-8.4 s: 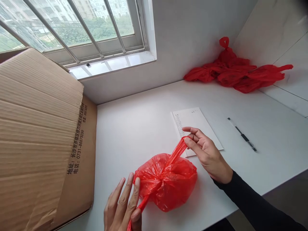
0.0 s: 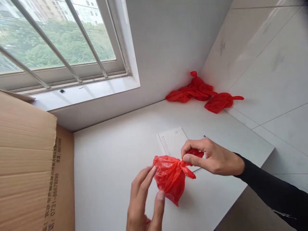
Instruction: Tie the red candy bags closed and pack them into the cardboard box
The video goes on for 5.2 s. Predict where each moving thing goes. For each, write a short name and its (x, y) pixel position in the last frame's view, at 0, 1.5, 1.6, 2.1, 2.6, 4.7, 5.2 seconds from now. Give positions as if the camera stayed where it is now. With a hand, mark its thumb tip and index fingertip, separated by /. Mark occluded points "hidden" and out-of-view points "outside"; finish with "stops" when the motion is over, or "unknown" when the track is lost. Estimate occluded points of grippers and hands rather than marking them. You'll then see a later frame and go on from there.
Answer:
red plastic candy bag: (171, 176) (150, 207) (151, 207) (152, 216) (150, 213) outside outside
left hand: (159, 189)/(156, 168) (140, 210)/(135, 200) (139, 210)/(134, 200) (137, 213)/(133, 204) (131, 222)/(124, 211) unknown
right hand: (185, 156)/(186, 160) (151, 192)/(153, 194) (154, 190)/(156, 193) (168, 167)/(168, 169) (160, 196)/(157, 172) unknown

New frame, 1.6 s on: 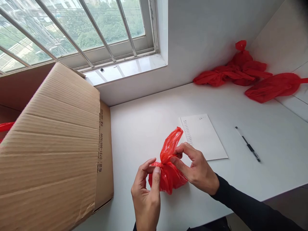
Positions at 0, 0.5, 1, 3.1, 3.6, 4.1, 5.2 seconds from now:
red plastic candy bag: (168, 171) (168, 177) (167, 175) (163, 194) (163, 194) (163, 194) (163, 198)
open cardboard box: (52, 146) (52, 146) (52, 146) outside outside outside outside
left hand: (158, 169)/(153, 162) (156, 171)/(153, 164) (152, 175)/(146, 167) outside outside outside outside
right hand: (173, 158)/(174, 161) (189, 142)/(188, 145) (177, 164)/(177, 145) unknown

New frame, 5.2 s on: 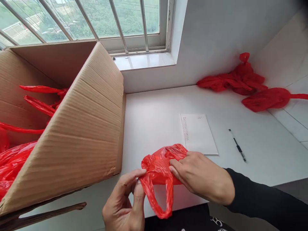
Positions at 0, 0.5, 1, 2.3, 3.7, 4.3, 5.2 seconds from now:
red plastic candy bag: (163, 167) (161, 166) (160, 166) (158, 165) (162, 159) stops
left hand: (141, 179)/(144, 175) (144, 175)/(147, 179) (150, 193)/(148, 181) (152, 177)/(149, 162) (159, 172)/(155, 153) (161, 170)/(161, 154) (160, 173)/(155, 154)
right hand: (175, 168)/(177, 172) (177, 169)/(174, 175) (171, 168)/(167, 169) (168, 167)/(164, 166) (184, 151)/(184, 156) (175, 147)/(177, 154) (177, 152)/(180, 157)

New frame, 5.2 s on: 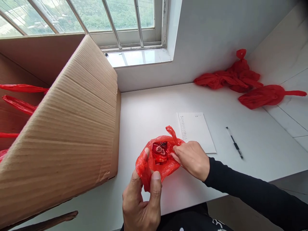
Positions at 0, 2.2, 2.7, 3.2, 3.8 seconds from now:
red plastic candy bag: (159, 158) hidden (167, 199) (166, 210) (166, 180)

